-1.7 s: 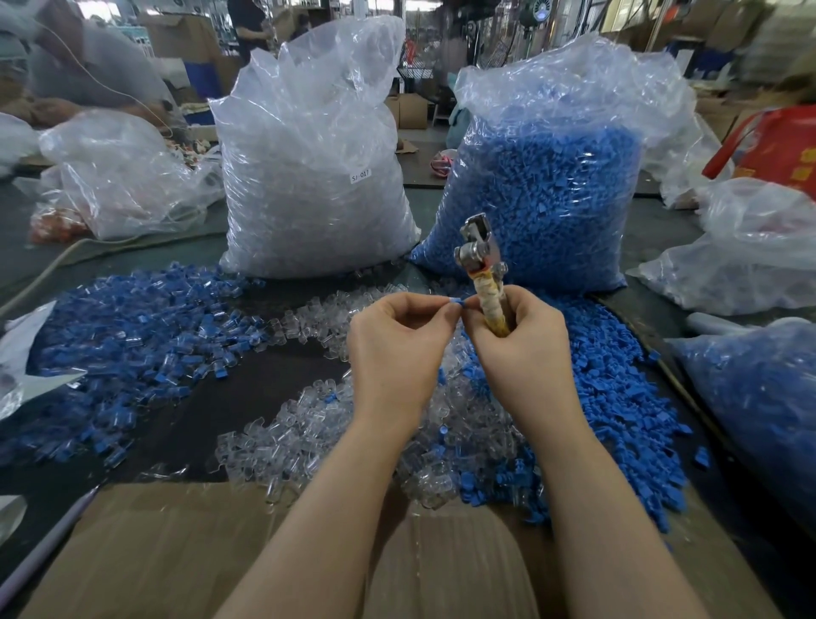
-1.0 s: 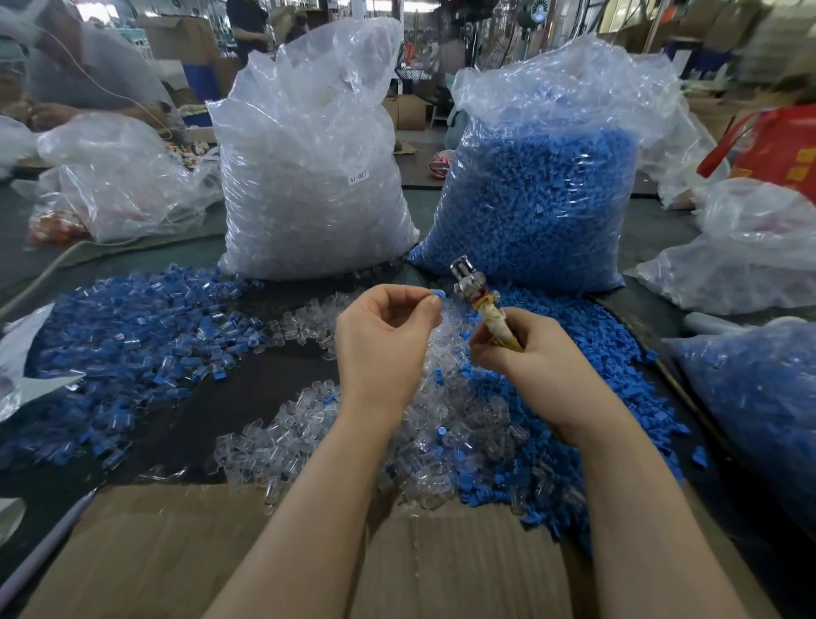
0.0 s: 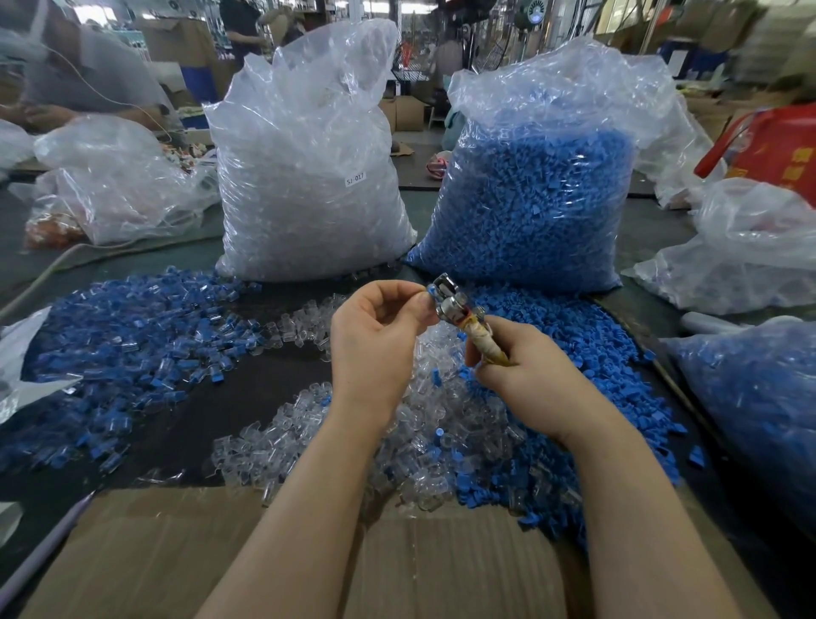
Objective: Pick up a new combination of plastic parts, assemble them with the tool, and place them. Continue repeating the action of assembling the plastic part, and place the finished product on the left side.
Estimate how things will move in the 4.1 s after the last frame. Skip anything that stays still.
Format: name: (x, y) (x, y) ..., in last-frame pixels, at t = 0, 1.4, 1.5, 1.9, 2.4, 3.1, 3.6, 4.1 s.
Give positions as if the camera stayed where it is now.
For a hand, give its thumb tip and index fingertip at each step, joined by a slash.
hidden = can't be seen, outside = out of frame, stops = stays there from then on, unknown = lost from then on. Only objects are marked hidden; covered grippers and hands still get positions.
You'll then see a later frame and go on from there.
metal pliers with taped handle: (465, 316) (508, 347) (508, 347) (508, 346) (504, 319) (500, 269) (479, 273) (474, 268)
small blue and clear plastic part: hidden hidden hidden hidden (399, 332) (442, 320) (454, 312) (448, 311)
left hand: (424, 298)/(427, 293) (368, 366)/(362, 369) (371, 376)/(367, 375) (370, 361)/(361, 354) (404, 351)/(395, 325) (439, 325)/(435, 320) (448, 323)/(450, 319) (450, 315)/(444, 315)
right hand: (478, 367)/(474, 365) (530, 380)/(540, 377) (530, 382)/(540, 380) (531, 381)/(540, 382) (522, 357)/(523, 359) (474, 308)/(483, 305) (461, 309)/(480, 313) (459, 312)/(464, 309)

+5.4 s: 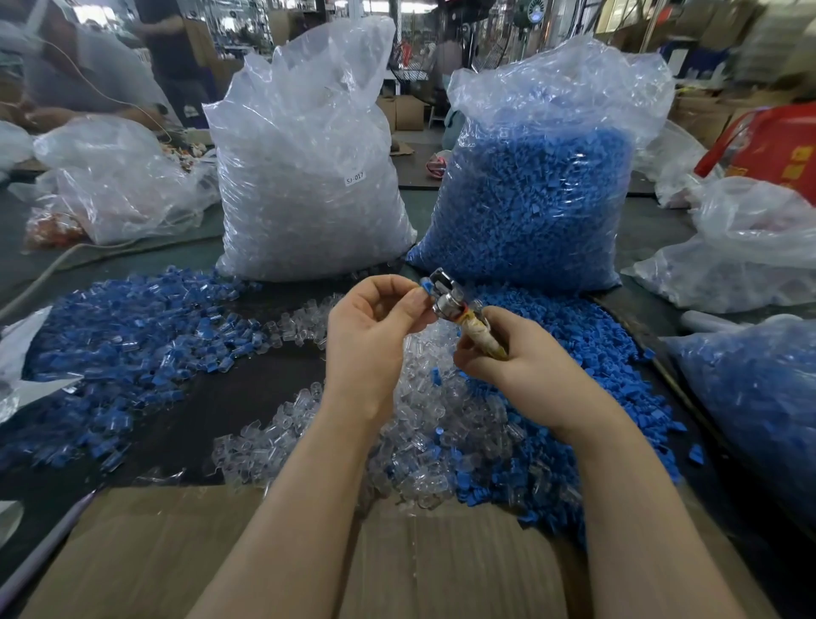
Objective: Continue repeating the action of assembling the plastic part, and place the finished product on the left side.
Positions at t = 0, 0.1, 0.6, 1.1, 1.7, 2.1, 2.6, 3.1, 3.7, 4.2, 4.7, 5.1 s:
metal pliers with taped handle: (463, 311) (463, 312) (458, 314) (493, 309) (512, 332) (506, 349) (505, 347) (510, 333) (494, 275) (477, 277) (470, 277) (482, 286)
small blue and clear plastic part: hidden hidden hidden hidden hidden hidden hidden hidden (437, 317) (452, 313) (450, 308) (434, 296)
left hand: (420, 294)/(421, 293) (421, 296)/(422, 293) (419, 298)/(420, 294) (307, 324)/(306, 323) (241, 341)/(243, 330) (355, 377)/(359, 374) (358, 350)/(356, 361) (389, 324)/(381, 330) (439, 332)/(433, 316) (447, 325)/(448, 314) (454, 315)/(446, 311) (431, 305)/(430, 298)
right hand: (452, 356)/(467, 351) (451, 356)/(466, 351) (466, 352)/(468, 360) (493, 342)/(495, 347) (527, 360)/(538, 366) (524, 379)/(534, 375) (525, 375)/(532, 374) (521, 359)/(536, 361) (468, 317)/(474, 306) (460, 314)/(471, 307) (458, 316)/(459, 304) (462, 323)/(466, 322)

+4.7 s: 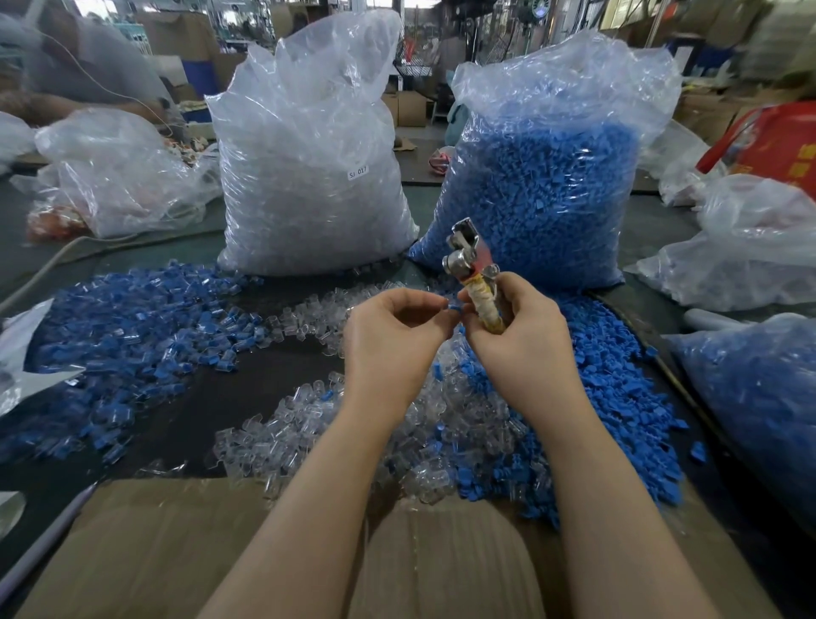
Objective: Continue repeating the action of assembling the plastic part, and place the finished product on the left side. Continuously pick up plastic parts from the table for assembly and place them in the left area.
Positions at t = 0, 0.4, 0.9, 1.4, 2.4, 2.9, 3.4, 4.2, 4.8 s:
metal pliers with taped handle: (474, 273) (487, 281) (466, 312) (464, 311) (517, 333) (513, 346) (510, 347) (510, 347) (501, 344)
small blue and clear plastic part: (454, 304) (438, 292) (433, 288) (433, 287) hidden hidden hidden hidden hidden
left hand: (459, 311)/(451, 306) (435, 301)/(434, 294) (430, 297)/(431, 291) (429, 297)/(429, 291) (218, 357)/(218, 353) (307, 337)/(311, 337) (342, 378)/(349, 381) (390, 343)/(390, 336) (421, 352)/(420, 342)
right hand: (462, 311)/(463, 300) (466, 319)/(471, 318) (458, 350)/(463, 344) (470, 358)/(466, 354) (523, 359)/(536, 363) (528, 376)/(536, 372) (527, 375)/(534, 371) (529, 375)/(537, 375) (515, 366)/(521, 370)

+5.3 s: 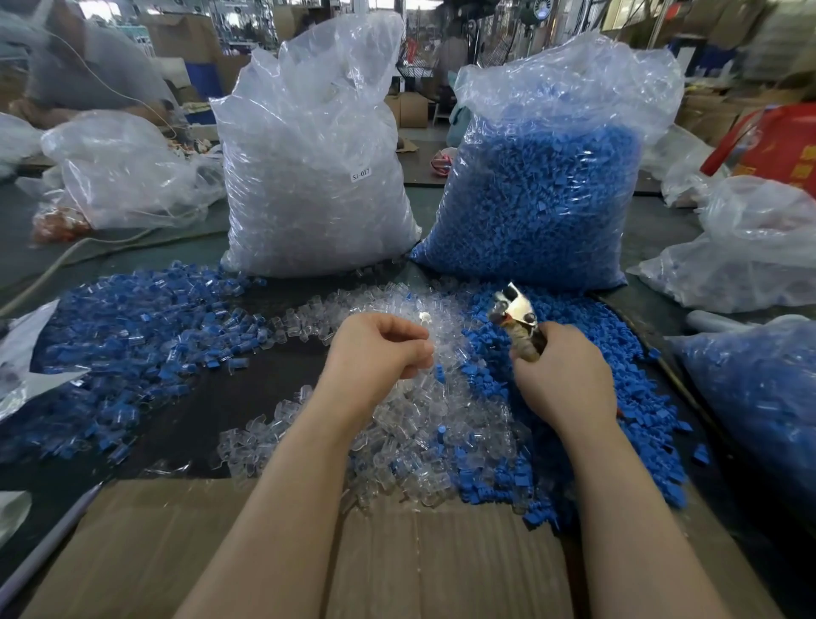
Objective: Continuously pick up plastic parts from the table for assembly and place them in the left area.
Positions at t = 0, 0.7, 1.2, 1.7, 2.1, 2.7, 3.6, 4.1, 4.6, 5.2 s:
metal pliers with taped handle: (518, 322) (511, 281) (500, 283) (490, 283) (484, 304) (469, 322) (508, 318) (520, 324) (505, 345) (510, 333)
small blue and clear plastic part: hidden (455, 311) (461, 303) (458, 303) (434, 293) (437, 297) (258, 358) hidden hidden hidden
left hand: (428, 348)/(426, 338) (456, 318)/(451, 311) (460, 313)/(456, 308) (459, 314)/(453, 308) (431, 304)/(430, 299) (431, 306)/(431, 301) (248, 350)/(250, 346) (278, 343)/(283, 341) (333, 370)/(334, 365) (411, 348)/(408, 328)
right hand: (521, 340)/(531, 354) (478, 303)/(484, 310) (468, 303)/(478, 310) (467, 312)/(466, 316) (468, 337)/(469, 332) (472, 358)/(465, 351) (507, 348)/(503, 347) (524, 345)/(535, 360) (516, 366)/(526, 373) (516, 356)/(527, 367)

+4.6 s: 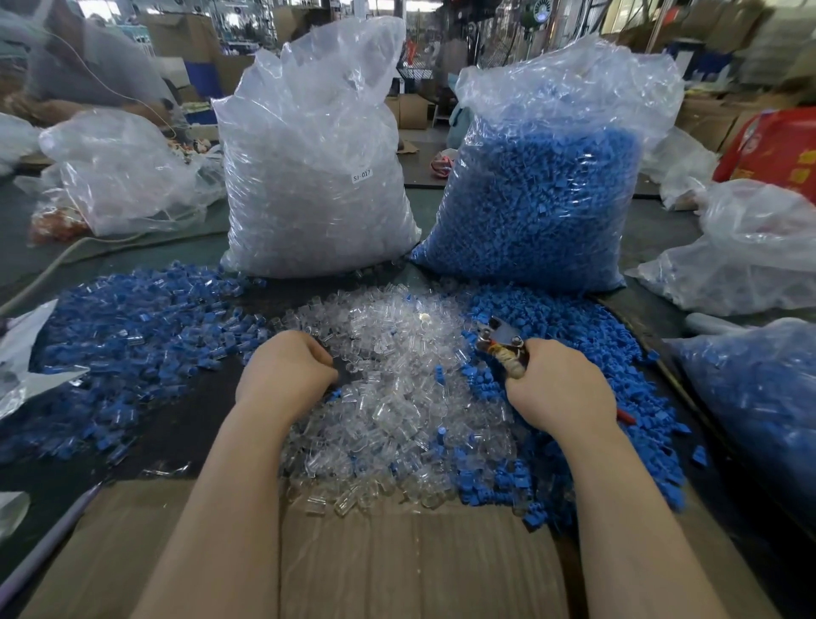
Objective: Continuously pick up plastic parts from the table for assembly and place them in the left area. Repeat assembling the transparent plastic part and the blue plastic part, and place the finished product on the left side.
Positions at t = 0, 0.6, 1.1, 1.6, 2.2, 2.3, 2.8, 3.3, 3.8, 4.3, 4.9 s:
metal pliers with taped handle: (504, 346) (509, 334) (527, 287) (504, 276) (501, 276) (497, 276) (487, 281) (474, 316) (472, 318) (470, 321) (521, 331)
small blue and clear plastic part: hidden hidden (425, 308) (458, 303) (463, 296) (461, 296) (449, 300) (439, 291) (444, 296) (443, 299) hidden
left hand: (332, 370)/(334, 365) (410, 348)/(407, 328) (417, 321)/(426, 315) (453, 315)/(446, 307) (462, 310)/(459, 299) (463, 308)/(459, 296) (448, 305)/(447, 302) (435, 300)/(434, 295) (440, 304)/(438, 300) (436, 307)/(434, 302) (214, 362)/(206, 353)
right hand: (514, 367)/(525, 373) (515, 357)/(525, 368) (498, 316)/(502, 319) (469, 305)/(476, 307) (469, 298)/(477, 304) (467, 301)/(475, 307) (464, 316)/(459, 310) (463, 353)/(458, 342) (472, 358)/(462, 352) (476, 357)/(466, 354) (527, 355)/(536, 365)

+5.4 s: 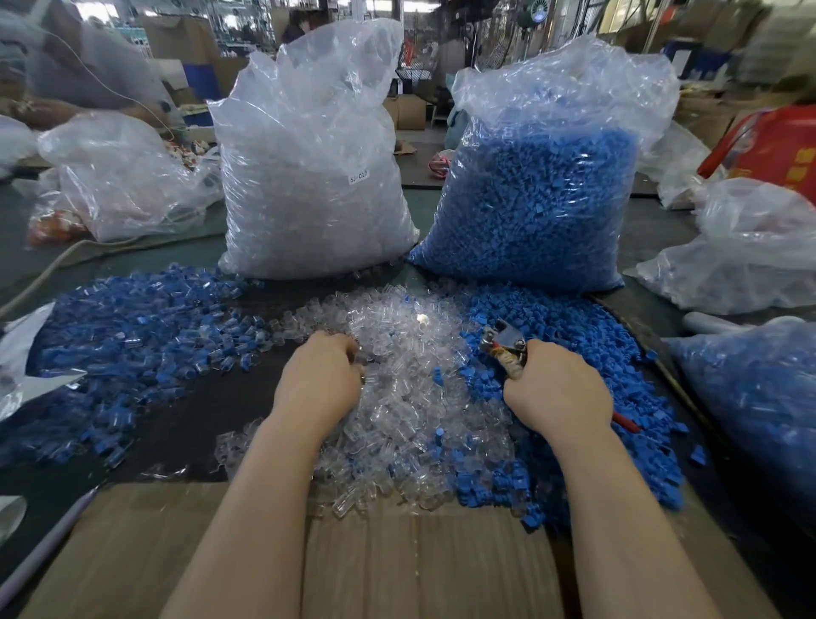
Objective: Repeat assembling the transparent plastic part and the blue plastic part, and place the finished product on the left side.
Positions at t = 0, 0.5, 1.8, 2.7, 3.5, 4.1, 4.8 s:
metal pliers with taped handle: (505, 347) (502, 351) (515, 311) (501, 293) (490, 293) (485, 308) (466, 322)
small blue and clear plastic part: hidden hidden (423, 321) (433, 313) (460, 318) (444, 305) (438, 302)
left hand: (357, 360)/(354, 341) (350, 364)/(352, 352) (419, 328)/(423, 322) (432, 312)/(429, 320) (455, 323)/(458, 310) (439, 313)/(438, 309) (434, 311)/(436, 305)
right hand: (515, 373)/(528, 375) (516, 377)/(526, 377) (503, 333)/(505, 333) (474, 318)/(483, 325) (467, 319)/(475, 330) (468, 336)/(473, 339) (462, 350)/(463, 352)

